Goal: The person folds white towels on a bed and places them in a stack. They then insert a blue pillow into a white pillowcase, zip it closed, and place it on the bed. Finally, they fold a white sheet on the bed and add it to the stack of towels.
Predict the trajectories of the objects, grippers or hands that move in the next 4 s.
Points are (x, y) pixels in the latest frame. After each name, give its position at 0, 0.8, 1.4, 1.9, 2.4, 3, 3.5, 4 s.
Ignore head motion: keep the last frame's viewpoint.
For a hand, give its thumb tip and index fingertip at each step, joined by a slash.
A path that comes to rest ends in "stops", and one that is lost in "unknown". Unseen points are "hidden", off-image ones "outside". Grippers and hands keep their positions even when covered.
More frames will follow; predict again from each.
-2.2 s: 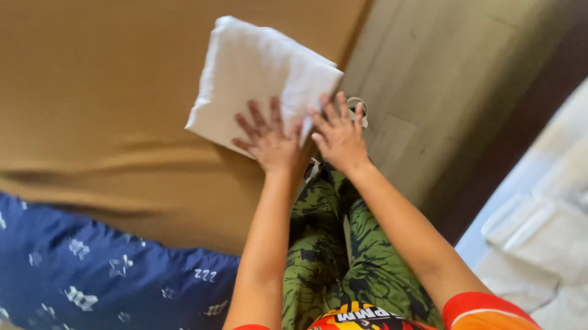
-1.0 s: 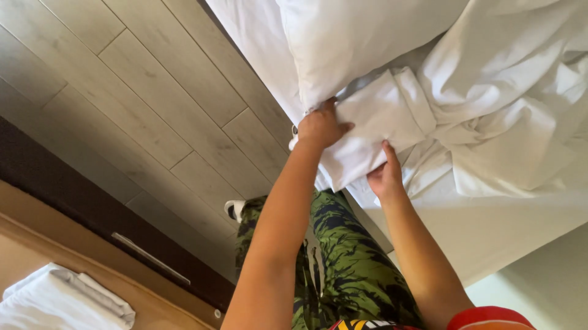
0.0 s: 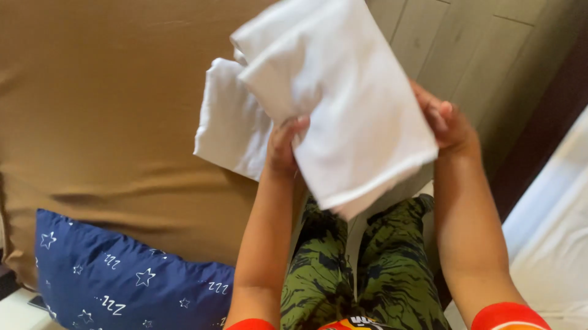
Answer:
folded white towel: (340, 101) outside (234, 45) outside outside stops
folded white towel: (363, 197) (316, 30) (254, 42) stops
left hand: (305, 119)/(310, 107) outside (230, 70)/(219, 71) outside (236, 5)/outside (264, 126)/(248, 100) (261, 130)/(251, 111) outside
right hand: (446, 98)/(384, 68) outside (301, 64)/(313, 45) outside (263, 24)/outside (273, 106)/(274, 72) (392, 162)/(410, 138) outside

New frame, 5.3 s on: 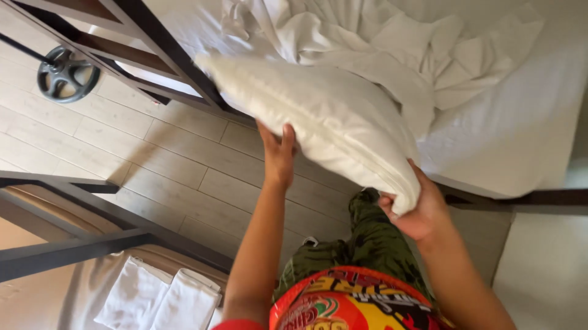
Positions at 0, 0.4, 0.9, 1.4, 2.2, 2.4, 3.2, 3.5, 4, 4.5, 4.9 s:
white zippered pillowcase: (322, 119) (374, 103) (386, 138) (395, 153) (410, 137) (417, 138) (399, 151) (389, 147) (385, 122) (423, 101) (398, 111)
navy pillow with star print: hidden hidden hidden hidden (428, 118) (413, 118) (377, 125) (372, 124) (385, 131) (444, 157) (411, 144)
left hand: (286, 125)/(255, 117) (456, 189)/(456, 168) (464, 155)/(465, 141) (470, 153)/(467, 151) (406, 114)/(403, 113) (374, 119)/(370, 117) (272, 132)/(273, 130) (244, 129)/(245, 123) (269, 123)/(277, 124) (376, 92)/(375, 99) (393, 66)/(380, 75)
right hand: (409, 157)/(397, 168) (456, 128)/(435, 134) (459, 124)/(437, 134) (448, 133)/(444, 138) (485, 119)/(485, 126) (496, 114)/(497, 123) (510, 120)/(496, 117) (504, 125)/(494, 121) (499, 138)/(496, 141) (401, 150)/(433, 107) (408, 167)/(406, 152)

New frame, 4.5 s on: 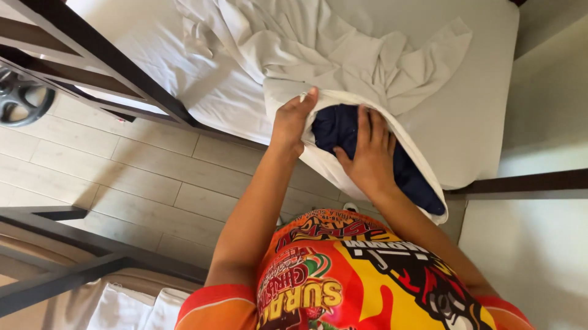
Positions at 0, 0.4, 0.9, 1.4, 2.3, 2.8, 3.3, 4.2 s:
white zippered pillowcase: (340, 99) (321, 108) (299, 89) (283, 91) (279, 90) (291, 92) (275, 113) (318, 90)
navy pillow with star print: (377, 151) (349, 140) (366, 66) (340, 99) (360, 128) (354, 135) (339, 167) (420, 146)
left hand: (311, 90)/(312, 97) (327, 64)/(319, 73) (333, 123)/(297, 101) (277, 162)/(281, 165) (299, 99)/(299, 91) (297, 119)/(307, 125) (300, 115)/(296, 115) (339, 161)/(349, 167)
right hand: (339, 146)/(362, 104) (348, 163)/(345, 148) (396, 39)/(422, 25) (381, 76)/(361, 76) (321, 122)/(325, 117) (342, 104)/(353, 109) (330, 188)/(338, 180) (414, 83)/(443, 49)

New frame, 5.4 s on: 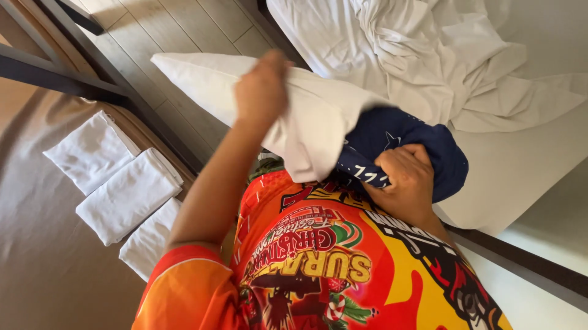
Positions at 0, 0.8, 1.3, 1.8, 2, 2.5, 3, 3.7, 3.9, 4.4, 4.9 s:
white zippered pillowcase: (280, 105) (293, 93) (277, 106) (269, 102) (273, 54) (287, 78) (313, 70) (269, 73) (260, 76) (292, 50) (317, 62)
navy pillow with star print: (395, 147) (386, 150) (388, 159) (394, 133) (404, 102) (367, 160) (397, 152) (377, 143) (375, 133) (381, 146) (379, 156)
left hand: (285, 61)/(278, 68) (268, 94)/(276, 97) (368, 105)/(348, 72) (327, 55)/(331, 63) (344, 104)/(353, 112) (287, 126)/(296, 131) (385, 69)/(389, 59) (338, 75)/(327, 61) (327, 56)/(313, 55) (309, 117)/(325, 123) (295, 130)/(299, 129)
right hand: (363, 171)/(378, 174) (375, 171)/(396, 168) (355, 188)/(375, 194) (377, 195)/(390, 185) (398, 187)/(397, 168) (386, 135)/(393, 130) (353, 144)/(376, 138) (365, 175)/(384, 178) (370, 172)/(391, 164) (443, 100)/(456, 82) (398, 128)/(405, 130)

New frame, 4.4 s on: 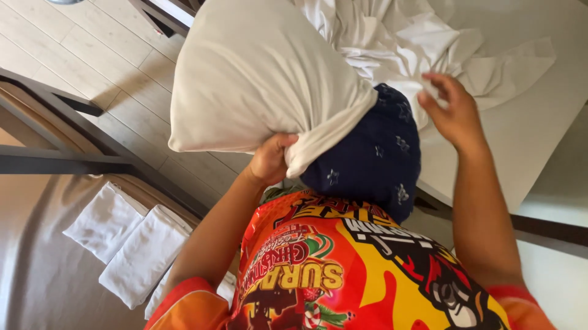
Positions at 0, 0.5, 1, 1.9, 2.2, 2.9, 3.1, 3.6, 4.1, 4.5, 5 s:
white zippered pillowcase: (262, 82) (286, 89) (311, 76) (291, 85) (287, 94) (276, 90) (258, 88) (239, 115) (285, 97) (295, 95) (297, 69)
navy pillow with star print: (367, 151) (370, 160) (391, 154) (414, 136) (418, 133) (399, 141) (396, 135) (375, 120) (381, 165) (376, 157) (372, 152)
left hand: (292, 139)/(309, 141) (280, 155)/(285, 153) (304, 130)/(297, 129) (284, 122)/(292, 126) (331, 147)/(331, 145) (262, 68)/(260, 60) (340, 81)/(315, 42) (257, 65)/(262, 76) (301, 167)/(309, 173) (293, 150)/(290, 159) (270, 78)/(267, 84)
right hand: (414, 96)/(422, 77) (381, 129)/(389, 130) (396, 125)/(408, 127) (357, 139)/(382, 139) (352, 135)/(380, 137) (354, 158)/(370, 161) (345, 164)/(359, 167) (362, 178)/(375, 159) (390, 83)/(385, 89) (389, 112)/(394, 116) (402, 111)/(404, 116)

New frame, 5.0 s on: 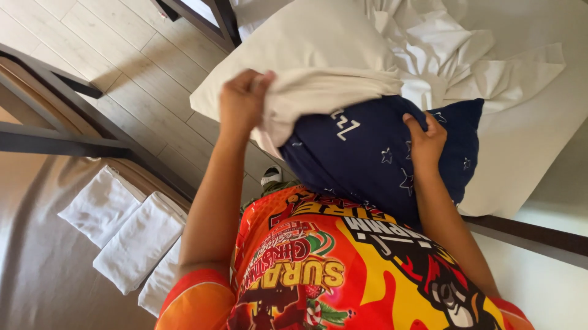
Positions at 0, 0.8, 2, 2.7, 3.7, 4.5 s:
white zippered pillowcase: (303, 69) (285, 70) (284, 84) (312, 88) (312, 56) (298, 81)
navy pillow with star print: (372, 156) (420, 142) (400, 145) (373, 168) (434, 154) (397, 146)
left hand: (276, 76)/(272, 82) (302, 31)/(303, 6) (319, 57)/(310, 52) (287, 90)/(279, 95) (327, 86)/(326, 67) (327, 56)/(340, 58)
right hand: (404, 117)/(407, 122) (369, 132)/(383, 150) (410, 127)/(429, 132) (384, 130)/(394, 143) (358, 145)/(377, 136) (377, 113)/(407, 58)

